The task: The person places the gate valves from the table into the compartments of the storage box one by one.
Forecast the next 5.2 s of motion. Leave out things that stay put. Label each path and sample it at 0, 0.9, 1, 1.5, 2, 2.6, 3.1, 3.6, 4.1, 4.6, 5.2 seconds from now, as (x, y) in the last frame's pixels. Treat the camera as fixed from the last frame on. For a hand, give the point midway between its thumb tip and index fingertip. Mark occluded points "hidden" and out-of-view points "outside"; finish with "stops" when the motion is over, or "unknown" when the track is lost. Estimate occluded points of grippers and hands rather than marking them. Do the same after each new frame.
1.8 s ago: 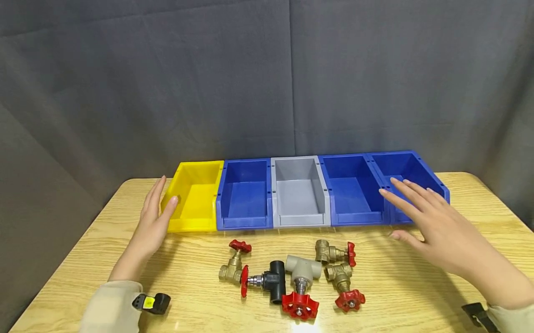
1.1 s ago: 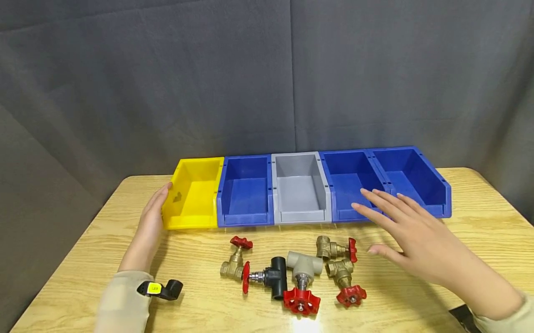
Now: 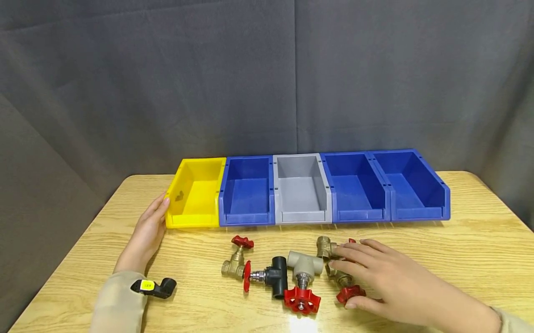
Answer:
brass gate valve with red handwheel: (345, 281) (342, 284) (342, 284) (342, 285) (347, 285) (359, 276) (376, 263) (395, 253) (413, 252) (422, 244) (425, 231)
right hand: (332, 276) (329, 284) (331, 284) (332, 284) (333, 279) (346, 272) (360, 261) (377, 253) (394, 253) (403, 245) (405, 232)

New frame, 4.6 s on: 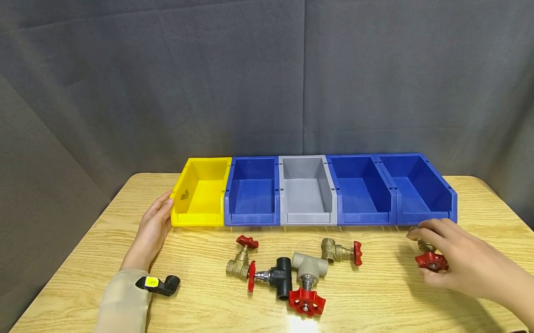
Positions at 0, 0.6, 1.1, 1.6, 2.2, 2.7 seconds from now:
brass gate valve with red handwheel: (428, 249) (431, 235) (435, 228) (437, 219) (430, 205) (423, 196)
right hand: (408, 249) (411, 236) (414, 230) (416, 221) (410, 209) (404, 199)

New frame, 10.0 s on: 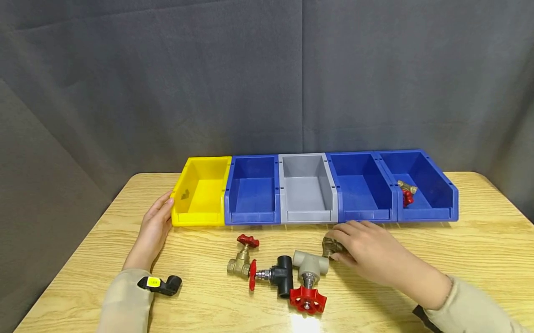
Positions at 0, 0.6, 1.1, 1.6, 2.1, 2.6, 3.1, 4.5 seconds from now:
brass gate valve with red handwheel: (338, 248) (339, 248) (340, 249) (343, 251) (349, 249) (359, 246) (367, 235) (369, 197)
right hand: (326, 241) (326, 242) (328, 244) (333, 246) (338, 244) (345, 242) (353, 233) (356, 199)

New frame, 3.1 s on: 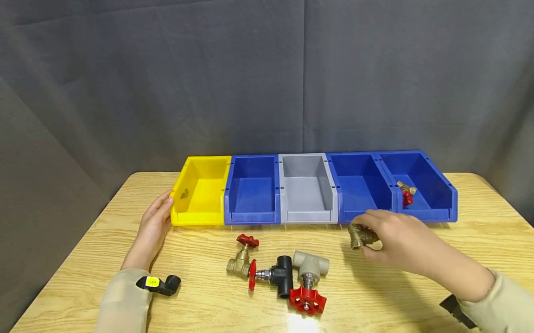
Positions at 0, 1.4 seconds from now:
brass gate valve with red handwheel: (367, 235) (369, 197)
right hand: (352, 233) (356, 199)

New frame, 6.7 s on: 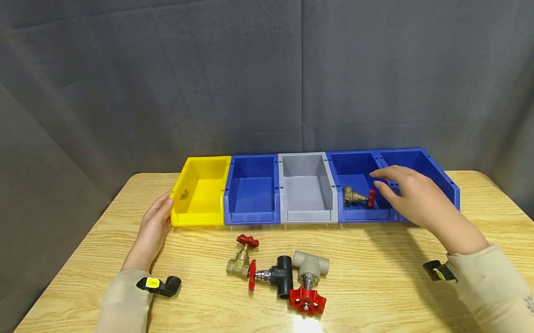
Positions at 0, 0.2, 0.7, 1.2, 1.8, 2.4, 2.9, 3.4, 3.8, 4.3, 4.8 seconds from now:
left hand: (181, 192) (181, 192) (180, 192) (181, 192) (181, 192) (180, 192) (181, 192) (175, 190) (167, 184) (175, 174) (197, 175)
right hand: (367, 180) (371, 178) (388, 174) (415, 168) (445, 170) (443, 176) (434, 181) (438, 182) stops

